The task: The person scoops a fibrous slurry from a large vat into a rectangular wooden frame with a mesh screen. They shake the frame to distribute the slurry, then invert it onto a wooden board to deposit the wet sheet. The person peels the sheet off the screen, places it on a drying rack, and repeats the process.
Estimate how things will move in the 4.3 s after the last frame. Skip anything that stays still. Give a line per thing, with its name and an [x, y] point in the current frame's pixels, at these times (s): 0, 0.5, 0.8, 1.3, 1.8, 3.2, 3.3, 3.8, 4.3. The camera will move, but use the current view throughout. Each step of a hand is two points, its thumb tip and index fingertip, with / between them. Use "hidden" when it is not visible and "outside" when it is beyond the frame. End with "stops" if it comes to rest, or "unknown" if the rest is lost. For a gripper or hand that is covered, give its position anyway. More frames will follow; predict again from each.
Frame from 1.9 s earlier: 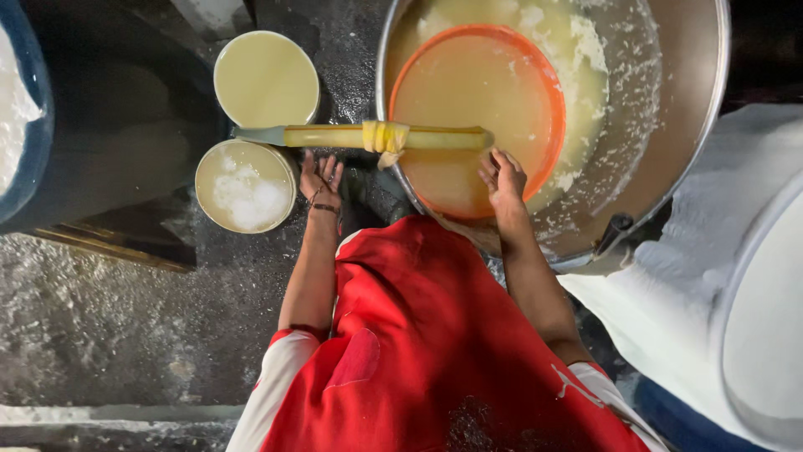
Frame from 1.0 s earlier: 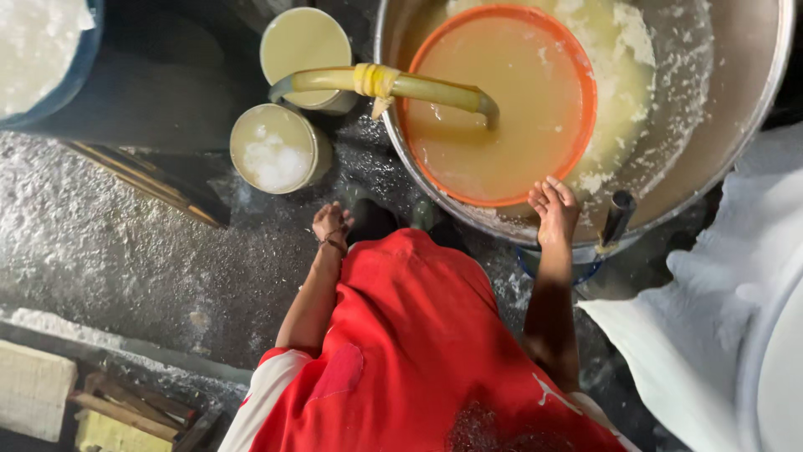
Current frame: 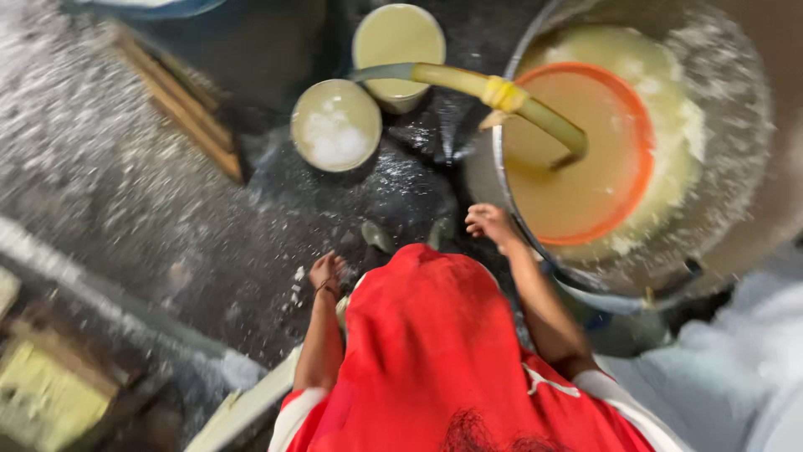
white straining cloth: [245, 408] [245, 408] [245, 408] [245, 408] [245, 408] outside outside outside outside
left hand: [333, 239]/[334, 240] [317, 254]/[319, 256] [283, 253]/[295, 253] [251, 247]/[259, 248] [317, 301]/[322, 300] outside outside outside outside
right hand: [464, 208]/[462, 203] [483, 250]/[481, 250] [443, 225]/[446, 220] [367, 137]/[367, 139] [291, 147]/[294, 149] [264, 400]/[227, 384] [262, 400]/[229, 384] [267, 400]/[236, 385] [270, 390]/[239, 368]

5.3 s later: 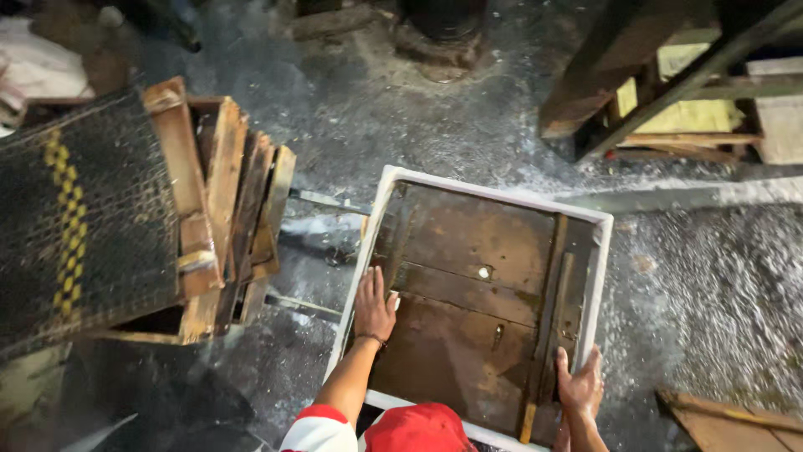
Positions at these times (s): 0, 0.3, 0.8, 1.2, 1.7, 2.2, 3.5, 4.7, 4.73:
square wooden mold with drain holes: [474, 308] [463, 308] [451, 314] [450, 313] [446, 313] [521, 350] outside [310, 297] [307, 296]
white straining cloth: [364, 257] [351, 268] [348, 274] [347, 273] [344, 273] [399, 281] outside [285, 295] [282, 297]
dark wooden board with battens: [477, 305] [463, 308] [454, 315] [453, 313] [448, 313] [523, 350] outside [303, 302] [301, 300]
left hand: [396, 291]/[375, 264] [396, 290]/[375, 263] [399, 290]/[377, 263] [399, 292]/[378, 264] [398, 291]/[378, 264] [402, 291]/[380, 263] [407, 358]/[386, 293] [352, 345]/[354, 352] [349, 350]/[351, 357]
right hand: [561, 350]/[594, 345] [562, 348]/[595, 343] [564, 347]/[598, 341] [564, 346]/[599, 342] [564, 346]/[599, 341] [561, 344]/[595, 339] [522, 394]/[567, 388] [387, 230]/[386, 206] [385, 224]/[386, 203]

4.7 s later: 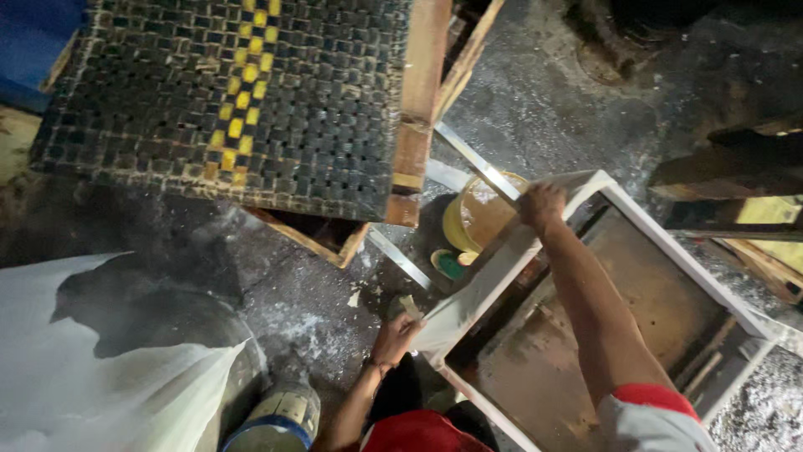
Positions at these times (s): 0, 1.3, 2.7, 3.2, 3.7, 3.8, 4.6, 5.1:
square wooden mold with drain holes: [600, 333] [578, 328] outside [548, 343] [528, 326] [524, 330] [513, 323] [524, 332]
white straining cloth: [483, 279] [492, 247] [641, 382] [447, 260] [418, 270] [417, 274] [480, 208] [373, 296]
dark wooden board with battens: [600, 339] [592, 344] outside hidden hidden hidden hidden hidden
left hand: [425, 320]/[419, 324] [516, 305]/[491, 239] outside/[651, 376] [466, 241]/[485, 254] [442, 263]/[432, 257] [441, 327]/[404, 269] [342, 283]/[340, 279] [358, 303]/[351, 298]
right hand: [517, 208]/[528, 186] [603, 435]/[608, 430] outside [428, 411]/[446, 385] outside/[474, 447] outside [427, 223]/[505, 204] [456, 334]/[482, 317]

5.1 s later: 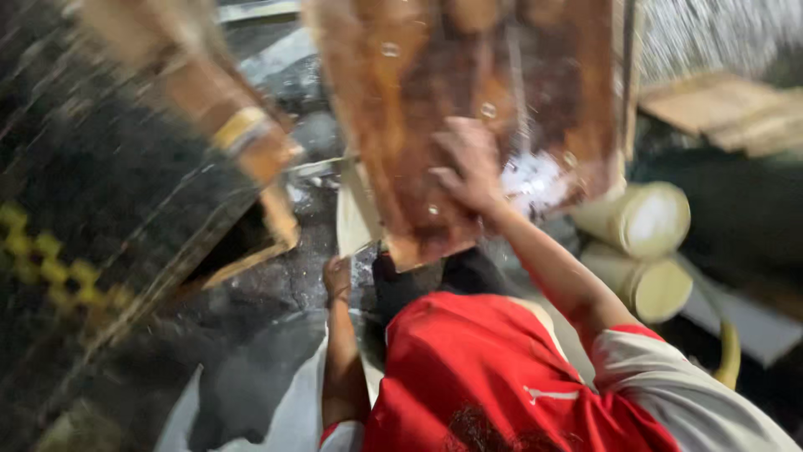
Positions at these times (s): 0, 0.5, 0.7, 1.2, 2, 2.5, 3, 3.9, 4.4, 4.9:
square wooden mold with drain holes: [483, 110] [487, 103] [490, 105] [486, 103] [469, 115] [465, 108] [470, 102] [482, 81] outside hidden
white straining cloth: [358, 213] outside outside outside stops
left hand: [351, 236]/[343, 238] [358, 206]/[334, 211] [355, 211]/[336, 222] [347, 180]/[335, 178] [332, 134]/[362, 121] [327, 139]/[360, 126] [325, 135]/[359, 124] [330, 95]/[340, 73] [291, 90]/[294, 61] unknown
right hand: [438, 173]/[442, 138] [569, 168]/[592, 130] [481, 32]/outside [612, 19]/outside [595, 77]/[580, 73] [601, 82]/[582, 71] [614, 74]/[598, 53] outside outside unknown

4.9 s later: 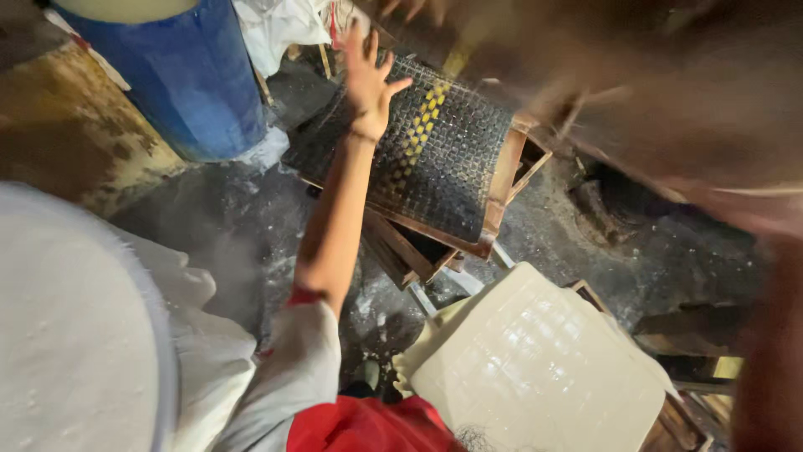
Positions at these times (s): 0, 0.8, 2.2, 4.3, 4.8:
square wooden mold with drain holes: [652, 94] [621, 221] stops
white straining cloth: [420, 345] [420, 345] [420, 345] hidden outside
white grid-patterned tofu slab: [540, 370] [540, 370] [536, 383] [572, 412] [543, 395]
left hand: [351, 38]/[349, 23] [378, 296]/[353, 280] [422, 328]/[411, 332] outside/[565, 412] [496, 309]/[485, 311]
right hand: [668, 166]/[692, 145] [578, 369]/[596, 358] [539, 280]/[545, 265] unknown

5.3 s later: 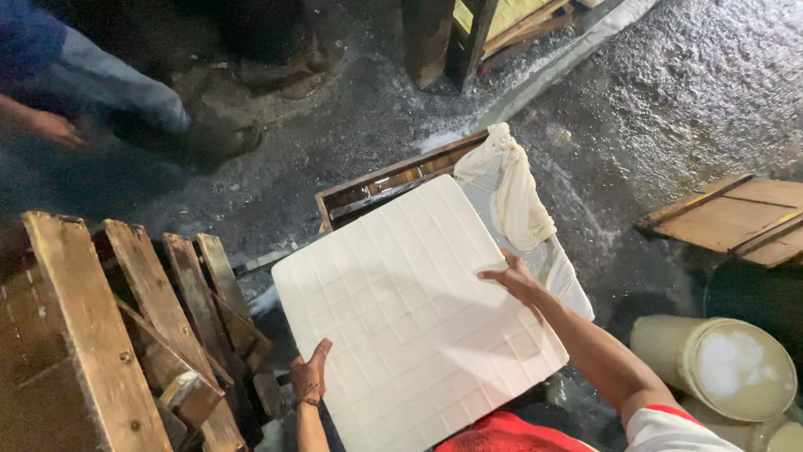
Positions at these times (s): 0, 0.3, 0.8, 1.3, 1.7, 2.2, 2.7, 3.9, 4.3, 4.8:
white grid-patterned tofu slab: [417, 320] [421, 319] [570, 276] [756, 207] [775, 65] outside outside outside outside hidden
left hand: [326, 336]/[318, 360] [323, 341]/[317, 337] [461, 260]/[451, 260] [656, 151]/[643, 155] [667, 3]/[669, 18] outside outside outside [646, 121]/[625, 134] [669, 230]/[662, 244]
right hand: [478, 275]/[486, 252] [500, 287]/[504, 255] [655, 254]/[651, 227] outside outside outside outside outside [630, 15]/[603, 22] [539, 180]/[508, 186]

